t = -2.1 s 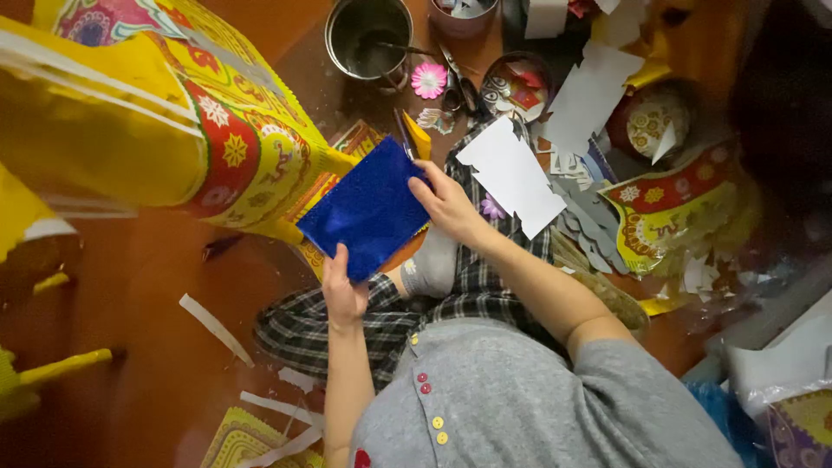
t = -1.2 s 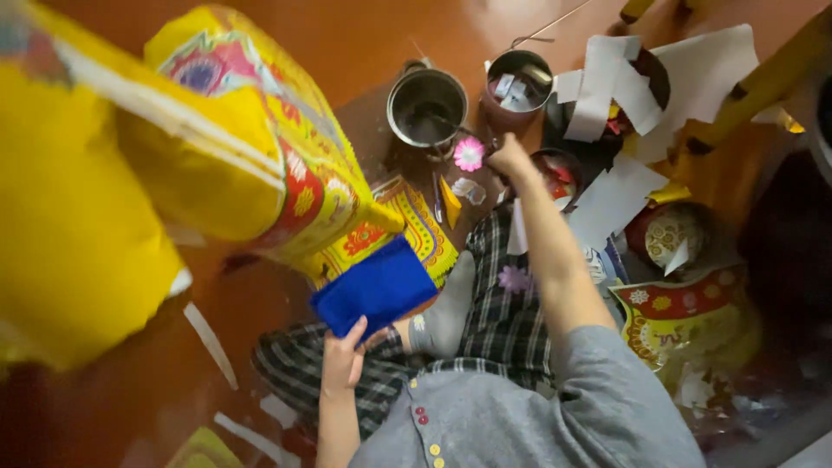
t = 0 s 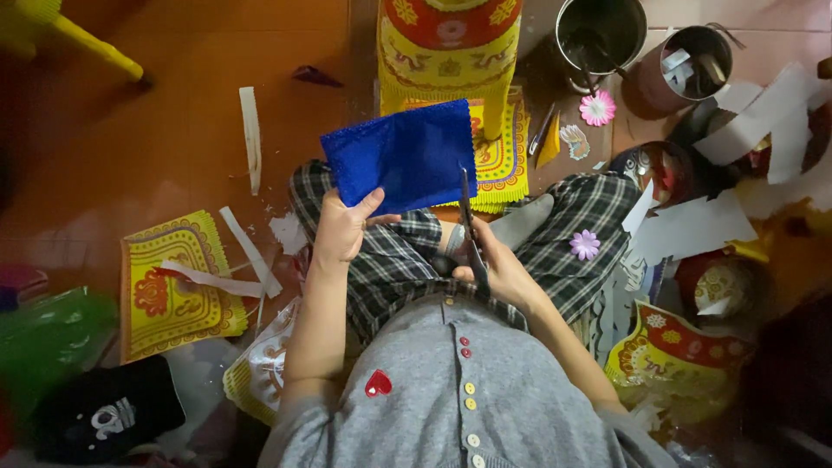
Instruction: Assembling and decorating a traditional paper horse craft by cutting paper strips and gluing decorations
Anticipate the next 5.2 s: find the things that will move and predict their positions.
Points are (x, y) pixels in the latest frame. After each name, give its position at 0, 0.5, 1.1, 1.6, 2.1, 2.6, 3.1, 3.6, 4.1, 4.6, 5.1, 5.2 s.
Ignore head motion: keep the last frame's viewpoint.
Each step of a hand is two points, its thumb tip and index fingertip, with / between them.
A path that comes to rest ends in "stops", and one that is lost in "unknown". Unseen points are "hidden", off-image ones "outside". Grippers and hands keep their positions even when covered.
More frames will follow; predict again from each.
shiny blue foil sheet: (399, 159) (403, 162) (426, 180) (428, 192) (424, 189) (395, 151) (407, 159) (423, 176) (431, 193) (430, 188) (439, 187) (451, 192)
dark metal scissors: (471, 237) (470, 233) (483, 231) (486, 228) (483, 223) (464, 238) (461, 234) (469, 231) (483, 229) (481, 222) (517, 197) (528, 200)
left hand: (385, 186)/(374, 177) (388, 193)/(377, 174) (409, 200)/(401, 183) (408, 211)/(393, 181) (408, 209)/(390, 178) (387, 179)/(375, 166) (399, 184)/(391, 172) (410, 200)/(402, 182) (419, 211)/(411, 185) (419, 207)/(414, 186) (431, 209)/(426, 183) (441, 215)/(437, 190)
right hand: (450, 272)/(460, 212) (446, 268)/(455, 228) (454, 262)/(470, 222) (459, 250)/(472, 212) (459, 242)/(471, 206) (447, 271)/(458, 219) (433, 265)/(448, 214) (443, 260)/(455, 210) (456, 249)/(466, 210) (456, 240)/(471, 210) (482, 225)/(515, 186) (488, 227)/(523, 191)

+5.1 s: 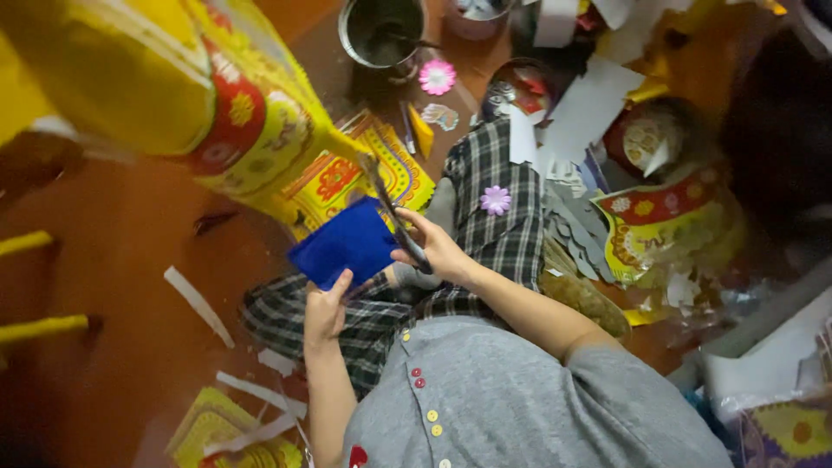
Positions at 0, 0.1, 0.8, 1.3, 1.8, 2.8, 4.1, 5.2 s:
shiny blue foil sheet: (345, 247) (359, 242) (610, 312) hidden hidden hidden hidden hidden
dark metal scissors: (395, 218) (405, 214) (645, 283) (612, 305) (615, 320) hidden hidden hidden
folded blue foil strip: (395, 211) (395, 211) (395, 211) (395, 211) (388, 210) (377, 255) (318, 320) (198, 377)
long blue zigzag foil strip: hidden hidden (410, 221) hidden hidden (398, 247) (429, 183) (367, 241)
left hand: (350, 270)/(333, 251) (363, 267)/(348, 249) (368, 247)/(371, 238) (367, 244)/(369, 235) (401, 206)/(381, 203) (386, 257)/(371, 240) (318, 326)/(321, 321) (342, 261)/(333, 245)
right hand: (388, 258)/(392, 207) (395, 255)/(402, 206) (646, 295)/(629, 261) (602, 306)/(612, 295) (598, 350)/(599, 367) (394, 249)/(401, 247) (440, 185)/(444, 177) (359, 233)/(353, 230)

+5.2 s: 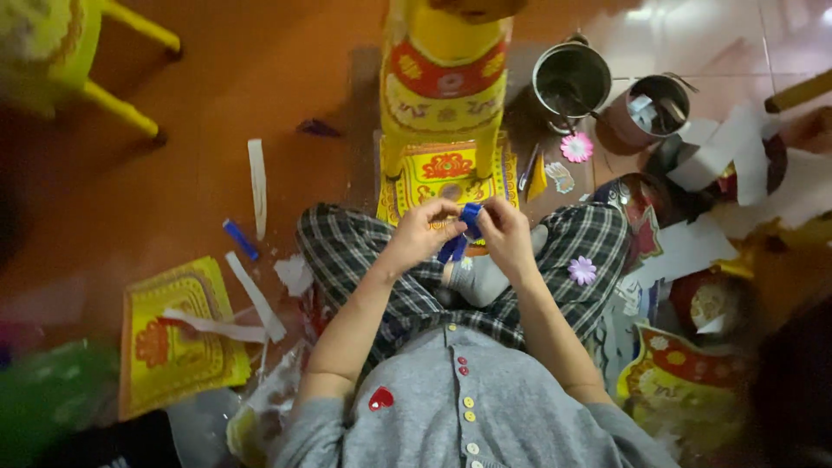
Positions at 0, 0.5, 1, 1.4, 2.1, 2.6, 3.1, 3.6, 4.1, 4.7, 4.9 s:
long blue zigzag foil strip: (465, 227) (453, 221) (509, 188) (425, 245) (522, 144) outside outside outside outside outside outside
left hand: (468, 226)/(465, 210) (453, 211)/(446, 215) (204, 248)/(204, 247) (377, 246)/(370, 206) (357, 191)/(367, 176) outside outside outside outside outside outside
right hand: (482, 215)/(479, 210) (450, 224)/(455, 221) (512, 196)/(514, 201) (433, 251)/(431, 250) (690, 107)/(711, 92) outside outside outside outside outside outside

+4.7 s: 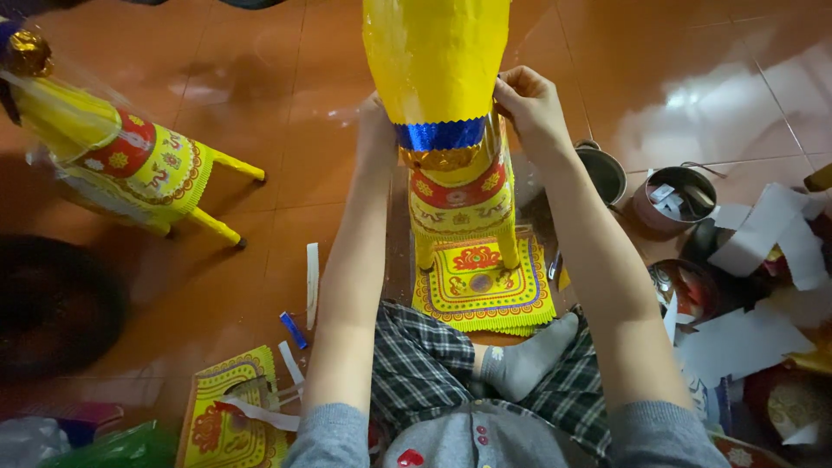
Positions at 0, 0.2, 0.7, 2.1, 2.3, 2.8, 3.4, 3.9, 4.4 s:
long blue zigzag foil strip: (443, 135) (443, 139) (439, 128) (452, 115) (459, 111) (447, 132) stops
left hand: (402, 87)/(400, 102) (401, 87)/(398, 109) (417, 123)/(421, 121) (395, 98)/(408, 85) (410, 98)/(419, 83) (441, 186)/(441, 189) (445, 164)/(447, 160) stops
right hand: (491, 80)/(496, 88) (489, 86)/(501, 80) (487, 110)/(478, 90) (495, 111)/(482, 81) (516, 100)/(496, 81) (440, 223)/(449, 163) (465, 180)/(460, 156) (458, 171)/(456, 155) (454, 172)/(461, 178)

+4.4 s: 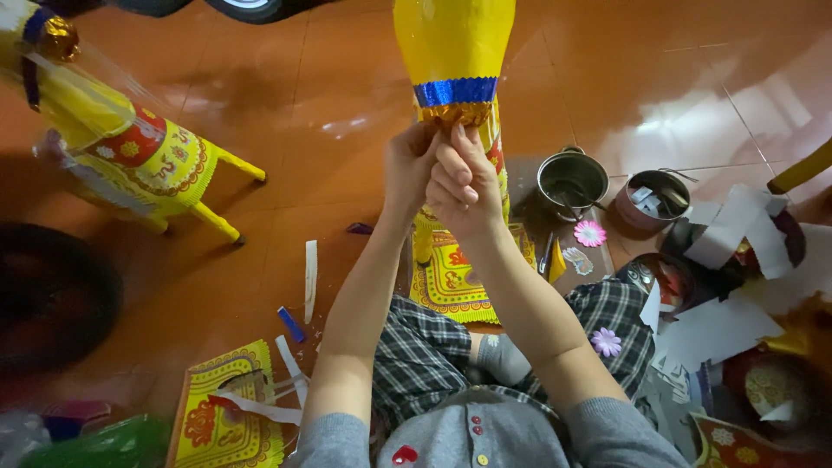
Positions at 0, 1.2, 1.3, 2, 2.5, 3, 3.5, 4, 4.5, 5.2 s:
white tape strip: (291, 367) (291, 367) (291, 367) (291, 367) (291, 367) (291, 367) (291, 367) (291, 367) (262, 362) (276, 340)
left hand: (444, 131)/(449, 136) (455, 123)/(450, 143) (460, 124)/(453, 144) (444, 131)/(463, 156) (431, 141)/(439, 146) (431, 133)/(444, 138) (442, 140)/(464, 184) (287, 346)/(285, 341) (281, 390)/(280, 379) (280, 344)/(274, 343)
right hand: (457, 133)/(464, 136) (469, 181)/(470, 120) (476, 188)/(471, 131) (473, 170)/(464, 122) (472, 154)/(474, 157) (473, 174)/(464, 132) (482, 273)/(465, 251) (382, 388)/(395, 383) (386, 373)/(398, 375) (386, 366)/(402, 369)

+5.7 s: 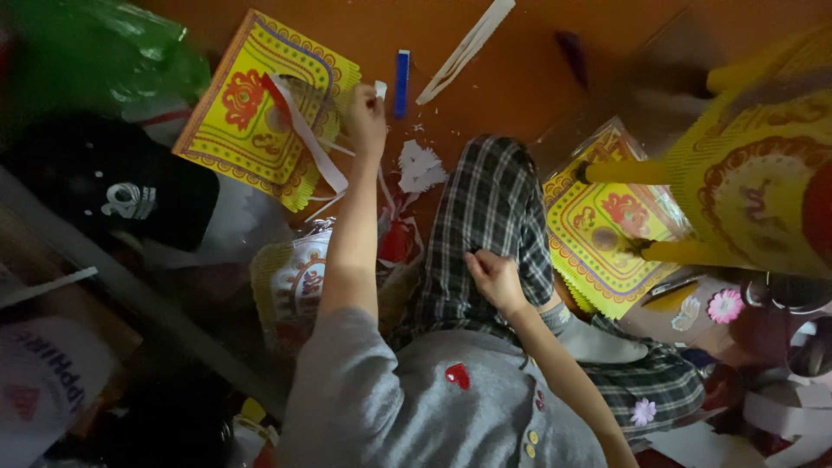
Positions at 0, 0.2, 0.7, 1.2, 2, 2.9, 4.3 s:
white tape strip: (378, 94) (382, 93) (373, 132) (373, 132) (373, 132) (373, 132) hidden
small piece of white tape: hidden hidden (585, 209) (677, 287) (705, 301) (663, 267) hidden
left hand: (378, 97)/(379, 97) (383, 98)/(377, 95) (586, 209)/(590, 199) (698, 278)/(698, 270) (406, 106)/(390, 82) (654, 256)/(660, 253) (544, 182)/(546, 191)
right hand: (468, 256)/(484, 274) (469, 253)/(474, 266) (595, 235)/(616, 206) (691, 283)/(690, 284) (724, 293)/(726, 280) (685, 278)/(687, 268) (778, 223)/(780, 217)

